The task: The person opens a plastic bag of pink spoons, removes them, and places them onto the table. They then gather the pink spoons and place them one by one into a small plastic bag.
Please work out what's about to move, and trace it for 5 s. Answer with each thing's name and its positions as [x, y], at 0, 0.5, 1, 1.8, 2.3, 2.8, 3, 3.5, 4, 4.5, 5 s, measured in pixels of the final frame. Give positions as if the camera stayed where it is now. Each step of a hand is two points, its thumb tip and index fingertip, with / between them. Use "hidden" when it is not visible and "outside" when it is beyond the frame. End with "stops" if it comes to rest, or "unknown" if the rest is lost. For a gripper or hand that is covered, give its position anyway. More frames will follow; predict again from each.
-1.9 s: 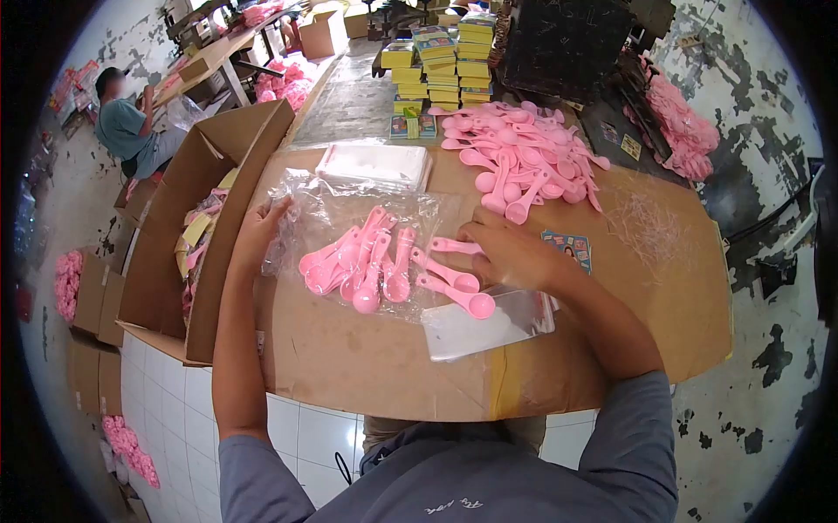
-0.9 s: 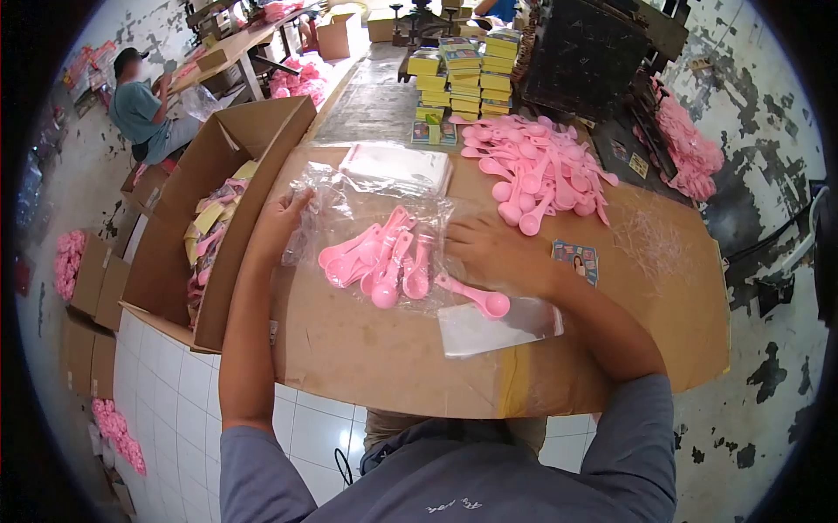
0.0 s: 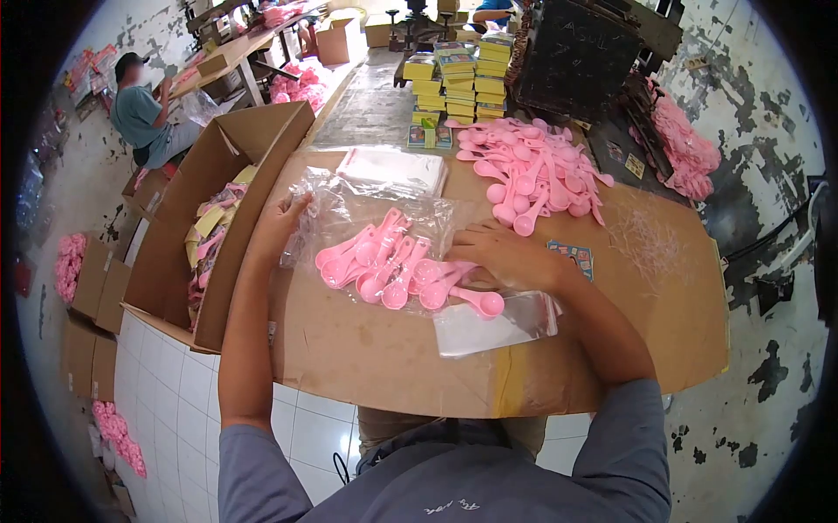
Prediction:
pink plastic spoon: [471, 298] [471, 298] [472, 276] [542, 185] hidden hidden hidden hidden hidden hidden hidden
pink plastic spoon: hidden [405, 276] [405, 276] [405, 276] [405, 276] [405, 276] [405, 276] [396, 288] [440, 268] hidden hidden
pink plastic spoon: hidden hidden hidden hidden hidden [363, 278] [363, 278] [363, 278] [363, 278] [363, 278] [381, 273]
pink plastic spoon: hidden hidden hidden hidden hidden hidden hidden [394, 258] [412, 240] [412, 240] [434, 240]
right hand: [464, 284]/[449, 262] [547, 183]/[545, 158] [476, 292]/[468, 272] [550, 187]/[549, 171] [434, 277]/[416, 263] [540, 211]/[532, 206] [512, 229]/[498, 212] [429, 274]/[400, 250] [482, 267]/[467, 255] [489, 249]/[480, 237] [411, 288]/[392, 251]

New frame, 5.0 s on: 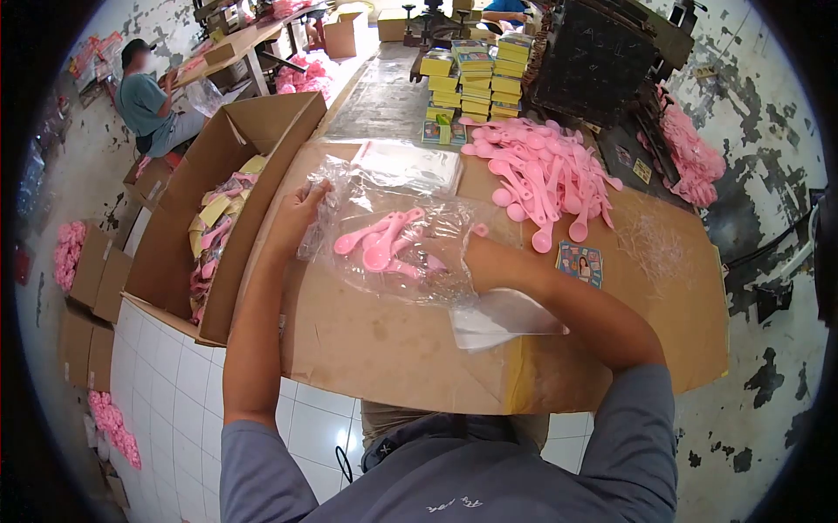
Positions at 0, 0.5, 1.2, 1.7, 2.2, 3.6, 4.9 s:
large clear plastic bag: [390, 235] [391, 234] [390, 236] [390, 236] [391, 236] [390, 234] [337, 191]
pink plastic spoon: [399, 267] [458, 268] [492, 272] hidden hidden hidden hidden
pink plastic spoon: hidden [381, 245] [381, 245] [381, 245] [381, 245] [415, 258] hidden
heap of thin clear plastic strips: [652, 247] [652, 247] [652, 247] [652, 247] [652, 247] [652, 247] [675, 252]
left hand: [327, 183]/[332, 194] [328, 183]/[332, 194] [328, 184]/[332, 195] [329, 185]/[332, 195] [330, 184]/[332, 194] [325, 180]/[333, 191] [245, 183]/[253, 180]
right hand: [428, 283]/[409, 246] [484, 260]/[468, 248] [548, 149]/[544, 131] [476, 260]/[477, 252] [565, 214]/[560, 207] [456, 257]/[433, 231] [631, 246]/[631, 222]

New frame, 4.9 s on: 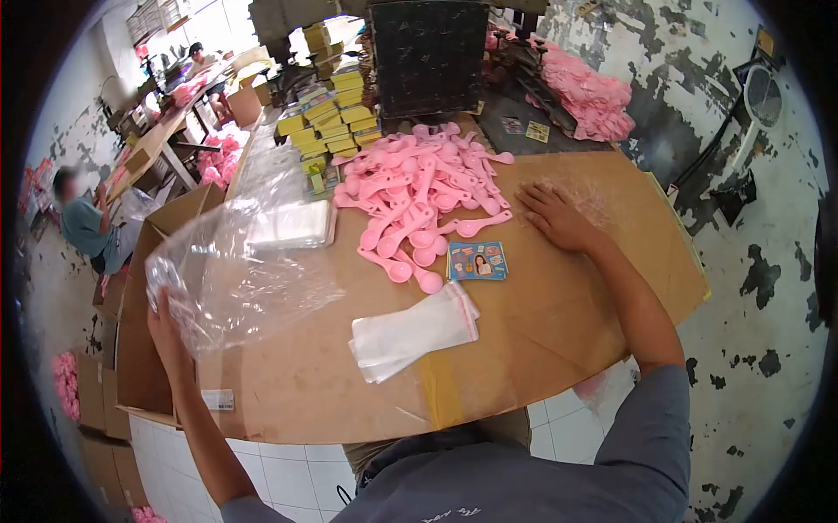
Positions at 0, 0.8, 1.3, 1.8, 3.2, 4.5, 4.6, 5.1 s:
large clear plastic bag: [238, 272] [271, 310] stops
heap of thin clear plastic strips: [576, 205] [586, 209] [578, 211] [577, 222] [597, 214] [600, 189] [600, 189] [601, 213]
left hand: [163, 293]/[171, 287] [192, 332]/[182, 318] [185, 335]/[182, 322] [185, 327]/[188, 315] [191, 329]/[195, 316] [183, 326]/[196, 313] stops
right hand: [533, 217]/[527, 191] [584, 187]/[583, 182] [551, 173]/[551, 161] [567, 160]/[564, 151] [602, 180]/[603, 174] [515, 150]/[500, 133] [515, 154]/[500, 139] [621, 188]/[618, 184]

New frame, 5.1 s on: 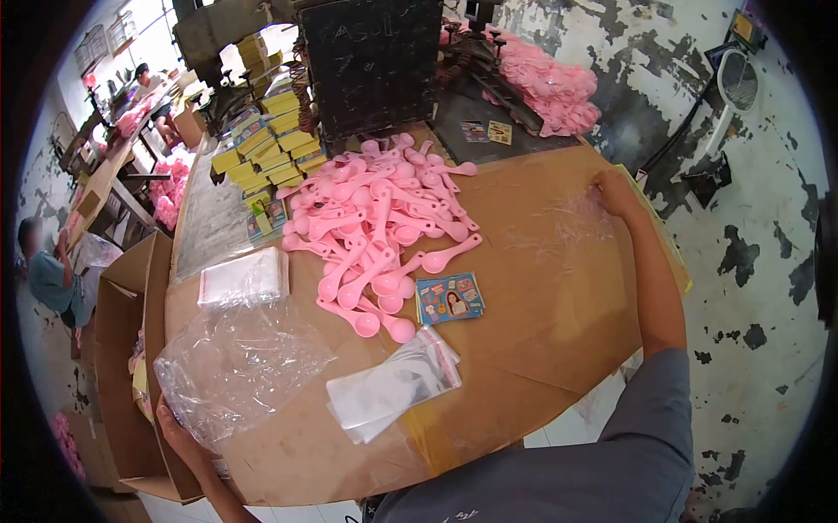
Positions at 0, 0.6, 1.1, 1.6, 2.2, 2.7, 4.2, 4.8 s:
heap of thin clear plastic strips: [576, 220] [587, 211] [595, 215] [611, 217] stops
left hand: [160, 407]/[169, 387] [161, 413]/[168, 393] [161, 411]/[169, 393] [162, 410]/[168, 394] [161, 412]/[159, 396] [161, 415]/[159, 396] [447, 192]/[441, 160] [446, 215]/[431, 197]
right hand: [595, 190]/[591, 184] [539, 210]/[531, 191] [558, 243]/[550, 220] [632, 186]/[630, 184] [604, 194]/[595, 186] [570, 206]/[568, 189] [460, 173]/[466, 165] [475, 166]/[481, 158]

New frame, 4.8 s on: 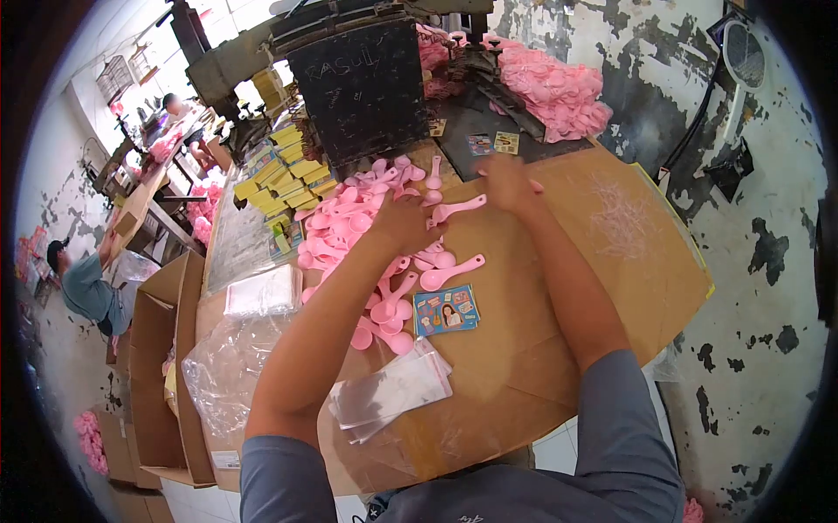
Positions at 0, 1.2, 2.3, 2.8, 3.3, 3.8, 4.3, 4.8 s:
left hand: [445, 229]/[433, 213] [439, 233]/[418, 212] [436, 233]/[415, 208] stops
right hand: [475, 179]/[482, 171] [441, 200]/[425, 176] [413, 179]/[393, 155] [436, 170]/[423, 167] [427, 176]/[421, 172] [437, 180]/[424, 166] [422, 194]/[407, 177] [452, 191]/[449, 182]

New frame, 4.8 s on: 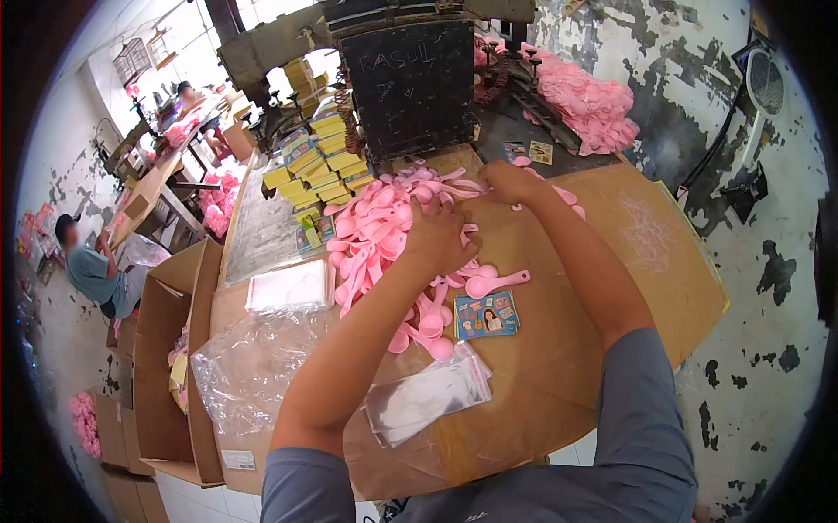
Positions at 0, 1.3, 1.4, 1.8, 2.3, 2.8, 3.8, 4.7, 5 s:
right hand: [490, 196]/[487, 188] [453, 183]/[443, 175] [473, 175]/[463, 168] [454, 183]/[437, 168] [461, 181]/[455, 173] [522, 171]/[515, 166] [461, 173]/[446, 166] [424, 177]/[417, 164] [434, 175]/[430, 169]

